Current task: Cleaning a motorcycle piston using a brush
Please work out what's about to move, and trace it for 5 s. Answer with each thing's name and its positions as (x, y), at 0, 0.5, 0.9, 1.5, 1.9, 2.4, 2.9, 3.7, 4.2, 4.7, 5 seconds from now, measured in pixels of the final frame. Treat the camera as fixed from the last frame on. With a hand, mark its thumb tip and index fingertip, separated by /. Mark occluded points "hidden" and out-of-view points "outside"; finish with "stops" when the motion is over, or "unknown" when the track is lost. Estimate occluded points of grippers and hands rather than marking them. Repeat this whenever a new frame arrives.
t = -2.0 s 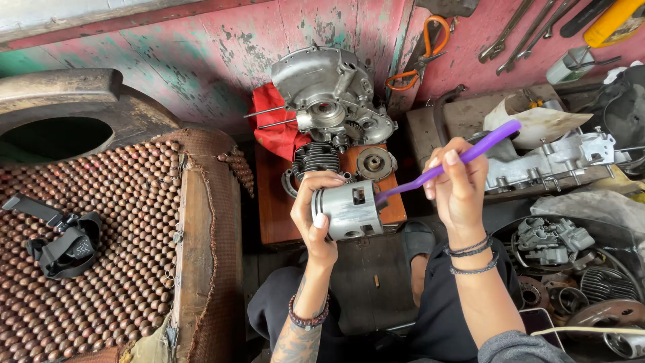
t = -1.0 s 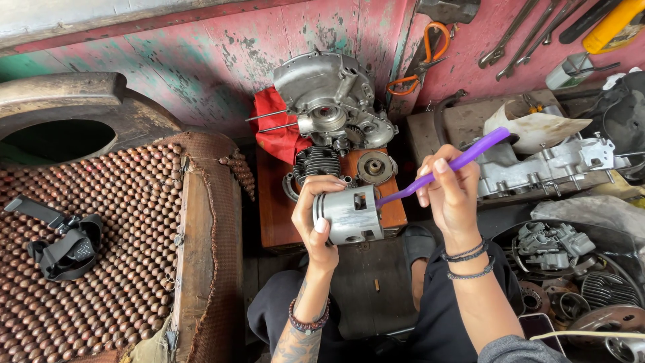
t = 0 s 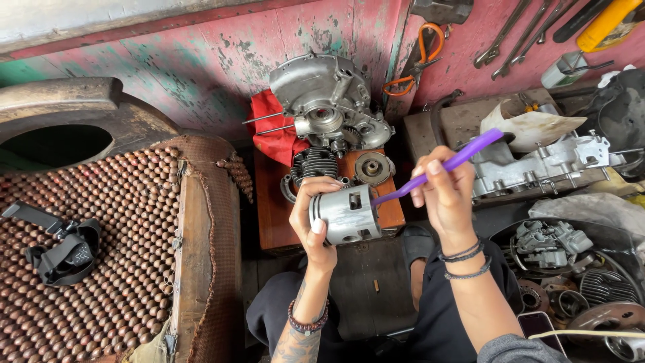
silver motorcycle piston: (346, 215) (347, 214) (354, 211) (367, 202) (379, 185) (375, 162) (379, 153) (375, 160) (372, 165) (378, 168) (378, 168)
purple toothbrush: (433, 172) (445, 169) (441, 171) (455, 165) (462, 155) (459, 145) (472, 135) (463, 143) (471, 145) (463, 143) (472, 142)
left hand: (320, 221)/(340, 190) (321, 223)/(339, 191) (327, 220)/(347, 189) (341, 205)/(361, 179) (356, 184)/(375, 164) (369, 174)/(352, 149) (372, 168)/(354, 145) (368, 172)/(350, 149) (356, 171)/(351, 149) (365, 177)/(354, 151) (363, 175)/(353, 151)
right hand: (431, 162)/(422, 177) (444, 157)/(435, 171) (431, 164)/(423, 178) (453, 157)/(441, 167) (460, 158)/(432, 164) (463, 136)/(442, 148) (497, 119)/(475, 134) (483, 127)/(470, 136) (487, 131)/(471, 144) (467, 136)/(441, 149) (494, 128)/(466, 141)

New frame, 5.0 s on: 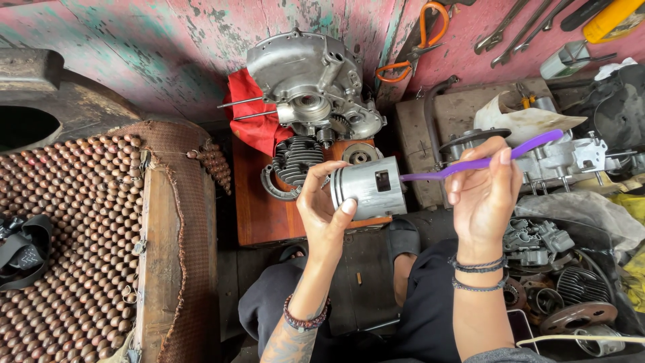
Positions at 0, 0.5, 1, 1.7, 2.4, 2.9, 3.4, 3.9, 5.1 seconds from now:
right hand: (505, 151)/(470, 162) (494, 153)/(464, 165) (504, 155)/(476, 164) (514, 154)/(487, 169) (508, 153)/(481, 164) (500, 155)/(472, 167) (508, 153)/(481, 165) (506, 154)/(482, 165) (483, 154)/(456, 168)

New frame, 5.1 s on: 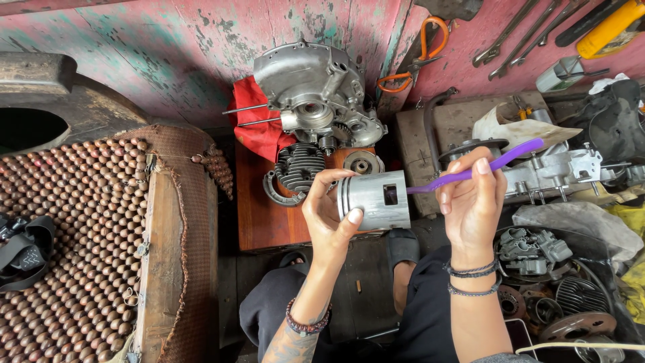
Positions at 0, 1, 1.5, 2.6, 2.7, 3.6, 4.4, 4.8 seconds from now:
silver motorcycle piston: (374, 201) (379, 205) (377, 208) (367, 235) (354, 240) (307, 255) (329, 267) (340, 266)
purple toothbrush: (470, 173) (465, 176) (463, 175) (457, 220) (442, 210) (380, 201) (416, 210) (428, 215)
black smartphone: (517, 338) (517, 338) (517, 338) (517, 338) (517, 338) (522, 361) stops
left hand: (357, 211)/(347, 176) (365, 217)/(351, 182) (363, 217)/(350, 181) (332, 223)/(368, 214) (317, 230)/(357, 222) (267, 252)/(310, 229) (287, 263)/(331, 238) (298, 261)/(340, 240)
right hand: (482, 159)/(457, 173) (484, 158)/(469, 171) (488, 153)/(469, 172) (437, 295)/(414, 171) (415, 266)/(406, 191) (471, 332)/(474, 348) (469, 338)/(461, 326) (496, 348)/(479, 347)

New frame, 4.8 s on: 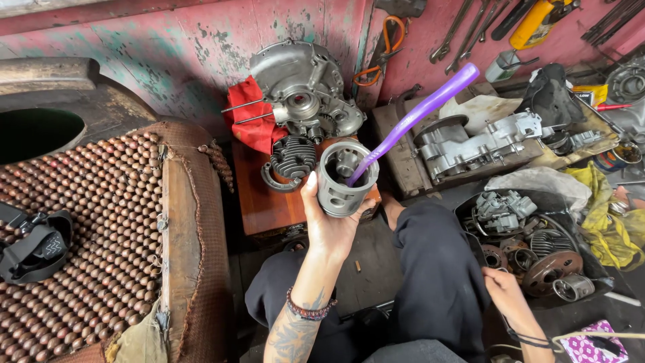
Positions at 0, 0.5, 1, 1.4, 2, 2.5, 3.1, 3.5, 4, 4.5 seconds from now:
silver motorcycle piston: (347, 178) (356, 172) (378, 155) (367, 152) stops
purple toothbrush: (407, 122) (416, 115) (426, 114) (425, 106) (434, 112) (436, 112) (424, 116) (437, 113) (433, 106) (431, 108)
left hand: (313, 175)/(343, 161) (324, 163)/(364, 156) (354, 148)/(371, 140) (348, 149)/(350, 139) (346, 153)/(341, 142) (350, 154)/(345, 145) (356, 155)/(354, 145) stops
right hand: (486, 280)/(471, 283) (460, 122)/(428, 90) (423, 123)/(408, 121) (415, 108)/(411, 112) (428, 105)/(425, 116) (433, 103)/(430, 116) (414, 110)/(414, 124) (430, 107)/(426, 118) (427, 108)/(420, 110) (429, 106)/(423, 107)

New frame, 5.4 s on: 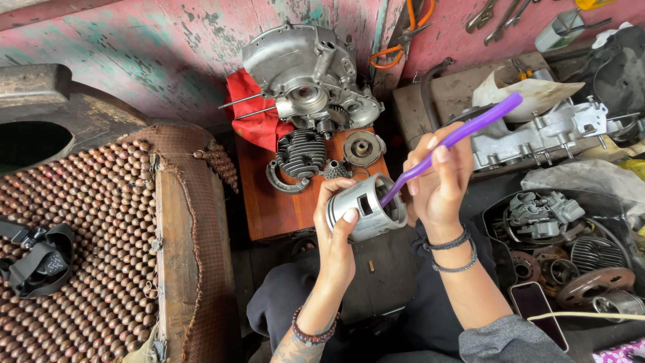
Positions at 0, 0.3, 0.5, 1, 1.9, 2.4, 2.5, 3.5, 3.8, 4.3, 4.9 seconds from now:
purple toothbrush: (443, 145) (443, 145) (452, 142) (439, 144) (444, 148) (451, 150) (462, 146) (441, 150) (449, 146) (439, 151) (460, 143)
right hand: (439, 144)/(435, 144) (444, 143)/(438, 143) (451, 138)/(446, 139) (437, 141)/(432, 141) (429, 151)/(426, 152) (434, 153)/(431, 152) (455, 146)/(449, 145) (428, 151)/(424, 152) (439, 148)/(433, 148) (422, 155)/(417, 155) (453, 143)/(444, 144)

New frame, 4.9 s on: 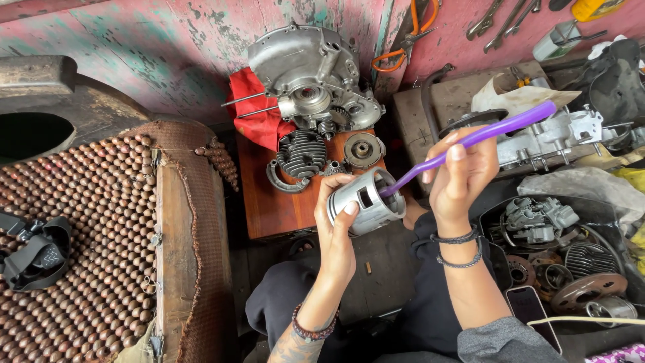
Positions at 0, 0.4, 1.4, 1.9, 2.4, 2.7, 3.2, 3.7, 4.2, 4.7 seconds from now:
purple toothbrush: (464, 143) (468, 147) (450, 154) (454, 153) (468, 149) (460, 152) (459, 146) (444, 148) (453, 146) (461, 144)
right hand: (457, 142)/(448, 144) (463, 144)/(456, 143) (434, 155)/(430, 155) (442, 153)/(437, 152) (461, 148)/(454, 148) (448, 151)/(443, 150) (453, 144)/(446, 145) (430, 151)/(426, 151) (440, 148)/(434, 148) (453, 143)/(446, 143)

